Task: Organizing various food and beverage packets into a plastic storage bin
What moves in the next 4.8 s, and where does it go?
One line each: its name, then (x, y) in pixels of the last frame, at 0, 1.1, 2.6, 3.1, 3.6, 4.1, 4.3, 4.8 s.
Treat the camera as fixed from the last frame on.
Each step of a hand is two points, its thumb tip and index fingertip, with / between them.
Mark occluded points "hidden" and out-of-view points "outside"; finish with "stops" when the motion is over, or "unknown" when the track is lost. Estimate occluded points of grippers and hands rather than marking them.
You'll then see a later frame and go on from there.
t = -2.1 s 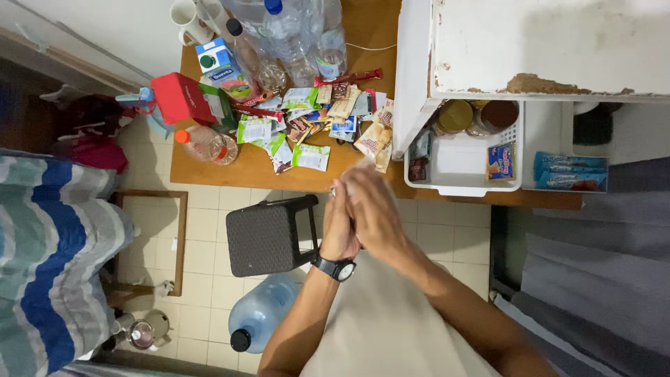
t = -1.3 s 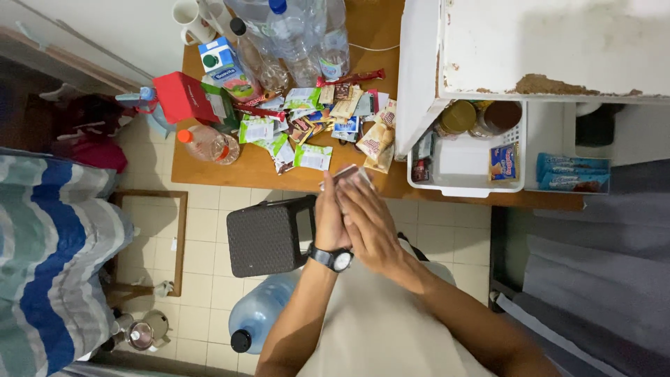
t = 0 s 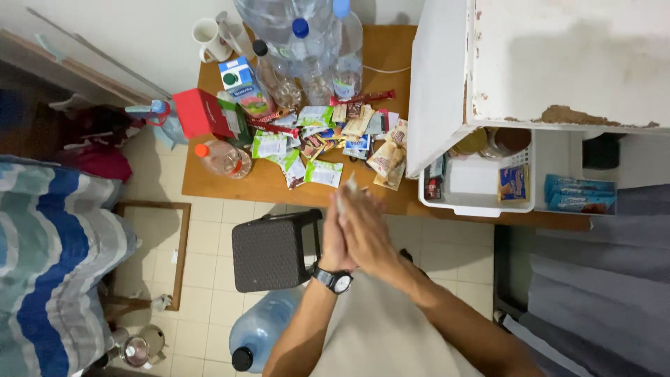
white and brown sachet: hidden (298, 197) (566, 308) (621, 277) (627, 233) (639, 206) (634, 206) (616, 225)
grey wiping cloth: (350, 188) (355, 203) (360, 175) stops
long grey organizer tray: (576, 171) (576, 171) (576, 171) (576, 171) (586, 169) (585, 178) (587, 178) (574, 188)
left hand: (336, 187)/(363, 184) (297, 188)/(299, 190) (547, 289)/(540, 297) (551, 242)/(539, 239) (541, 200)/(530, 208) (540, 203)/(532, 196) (542, 216)/(533, 209) (530, 236)/(514, 221)
right hand: (349, 216)/(344, 191) (339, 196)/(350, 199) (601, 312)/(611, 285) (638, 283)/(637, 270) (646, 236)/(645, 225) (659, 207)/(655, 196) (653, 210)/(650, 199) (632, 230)/(630, 218)

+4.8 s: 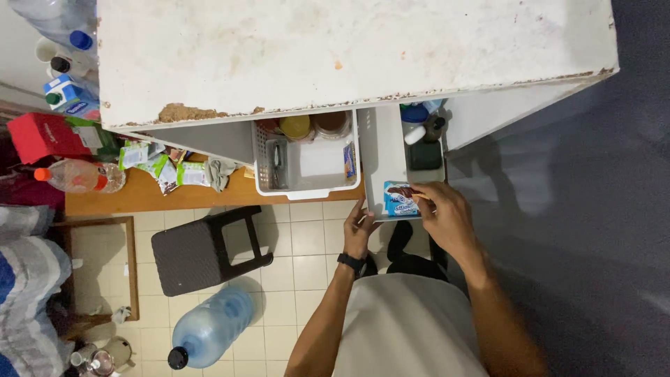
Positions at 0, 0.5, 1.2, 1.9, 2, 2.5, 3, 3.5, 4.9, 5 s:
white and brown sachet: (401, 195) (399, 176) (378, 166) (374, 159) (374, 158) (371, 156) (371, 151) (372, 146) (378, 149) (378, 148)
long grey organizer tray: (401, 159) (404, 163) (405, 174) (403, 182) (402, 181) (402, 184) (402, 192) stops
left hand: (372, 212)/(363, 198) (377, 221)/(368, 202) (377, 242)/(369, 225) (374, 251)/(367, 234) (373, 250)/(366, 234) (376, 253)/(367, 234) (373, 261)/(366, 242) stops
right hand: (417, 198)/(410, 187) (414, 179)/(407, 171) (394, 168)/(384, 165) (392, 168)/(380, 156) (392, 167)/(380, 156) (389, 162)/(380, 153) (389, 159)/(380, 152) (386, 162)/(379, 147) (374, 176)/(371, 164) (373, 177)/(371, 164)

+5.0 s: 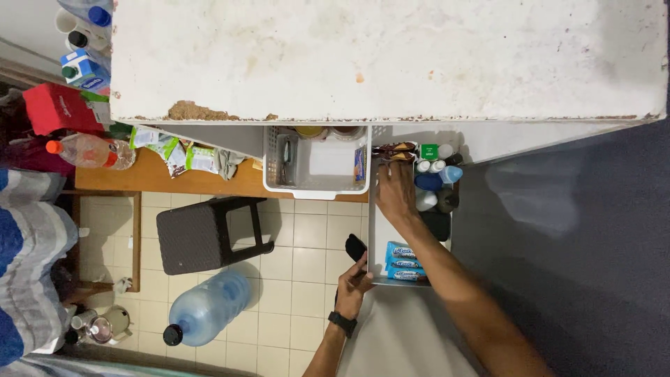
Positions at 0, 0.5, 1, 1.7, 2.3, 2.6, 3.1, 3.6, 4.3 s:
long grey organizer tray: (410, 210) (410, 211) (411, 211) (422, 193) (424, 174) (425, 171) (419, 161) (394, 153) (394, 153)
left hand: (371, 274)/(366, 253) (371, 274)/(366, 254) (370, 273)/(365, 253) (381, 252)/(374, 233) (383, 213)/(374, 199) (384, 200)/(377, 187) (382, 183)/(380, 178) (358, 220)/(364, 212) (221, 236)/(224, 229)
right hand: (384, 185)/(382, 172) (385, 181)/(385, 171) (384, 190)/(384, 177) (397, 214)/(396, 204) (406, 215)/(406, 207) (410, 213)/(407, 208) (403, 218)/(399, 212) (343, 236)/(342, 225) (214, 232)/(218, 229)

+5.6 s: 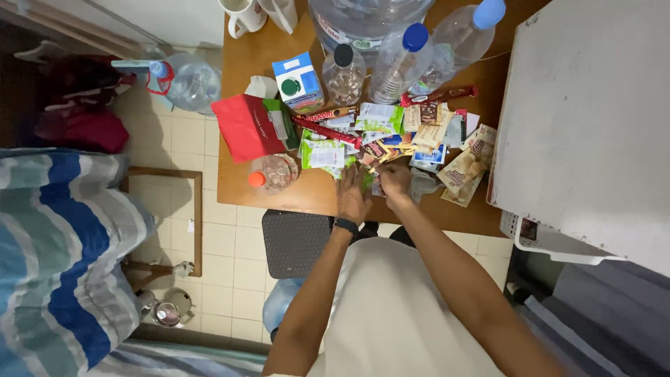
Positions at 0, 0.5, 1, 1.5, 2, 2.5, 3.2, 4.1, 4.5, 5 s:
grey wiping cloth: (422, 185) (422, 185) (413, 183) (412, 219) (474, 247) (496, 260) (514, 280) (465, 289) (465, 284) (524, 266)
yellow and brown sachet: (374, 154) (382, 188) (363, 202) (408, 235) (466, 278) (480, 305) (445, 283) (467, 273) (478, 268) (495, 285)
left hand: (368, 190)/(363, 168) (375, 179)/(374, 175) (359, 198)/(354, 197) (408, 217)/(404, 203) (454, 269)/(459, 259) (463, 294)/(465, 285) (425, 268)/(429, 277) (472, 278)/(489, 286) (458, 260)/(492, 264) (488, 273)/(489, 268)
right hand: (376, 164)/(378, 168) (389, 198)/(394, 199) (416, 189)/(417, 188) (421, 230)/(416, 217) (489, 268)/(485, 262) (510, 278)/(510, 266) (513, 295)/(511, 287) (478, 319)/(461, 312) (469, 325)/(453, 310) (494, 289)/(490, 274)

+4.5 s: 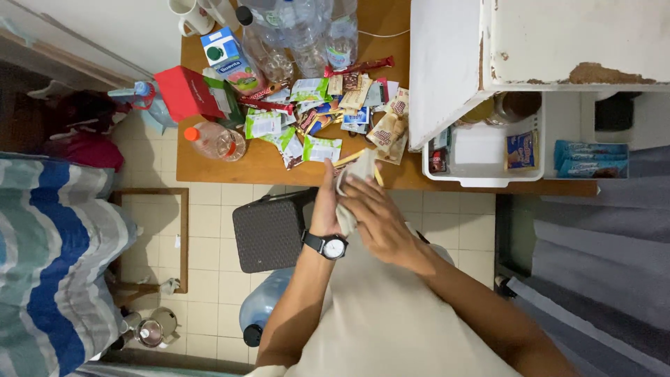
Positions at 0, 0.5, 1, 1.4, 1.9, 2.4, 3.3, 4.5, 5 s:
grey wiping cloth: (354, 186) (408, 168) (366, 178) (360, 188) (398, 175) (355, 179) (357, 188) (355, 147) (355, 147)
yellow and brown sachet: (354, 161) (369, 175) (350, 181) (336, 184) (355, 184) (347, 202) (332, 180) (394, 207) (511, 205)
left hand: (338, 158)/(371, 162) (362, 165)/(368, 165) (353, 154)/(383, 146) (334, 161)/(356, 149) (339, 165)/(334, 161) (340, 182)/(349, 182) (308, 164)/(324, 170) (388, 195)/(385, 189) (474, 190)/(464, 193)
right hand: (354, 215)/(334, 199) (374, 181)/(374, 174) (351, 203)/(345, 187) (350, 207)/(346, 180) (375, 183)/(376, 168) (350, 189)/(341, 163) (328, 167)/(330, 170) (410, 201)/(413, 197) (538, 219)/(542, 214)

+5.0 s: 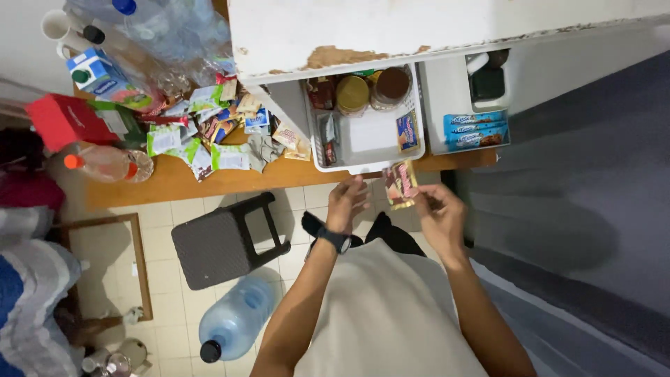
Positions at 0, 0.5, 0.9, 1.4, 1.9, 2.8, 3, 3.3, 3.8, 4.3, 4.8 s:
yellow and brown sachet: (400, 184) (416, 140) (407, 134) (407, 141) (406, 142) (401, 146) (401, 146) (401, 146) (401, 146) (401, 146) hidden
white plastic basket: (364, 117) (372, 123) (369, 129) (370, 137) (370, 138) (352, 137) stops
blue and yellow sachet: (220, 130) (220, 130) (220, 130) (220, 130) (220, 130) (220, 130) (220, 130) (220, 130) (220, 130) (213, 131) (197, 153)
left hand: (361, 176)/(360, 179) (363, 160)/(352, 177) (363, 165)/(354, 186) (366, 175)/(353, 196) (363, 175)/(348, 189) (405, 285)/(471, 265) (362, 249)/(410, 228) (257, 205)/(283, 188) (196, 158)/(192, 143) (211, 157)/(207, 142) (193, 156)/(192, 156)
right hand: (414, 195)/(416, 190) (426, 152)/(430, 151) (413, 140)/(416, 142) (412, 152)/(413, 151) (410, 154)/(417, 151) (360, 191)/(359, 190) (323, 212)/(322, 210) (262, 197)/(261, 196) (227, 139)/(230, 139) (219, 133)/(221, 137) (224, 151)/(226, 139)

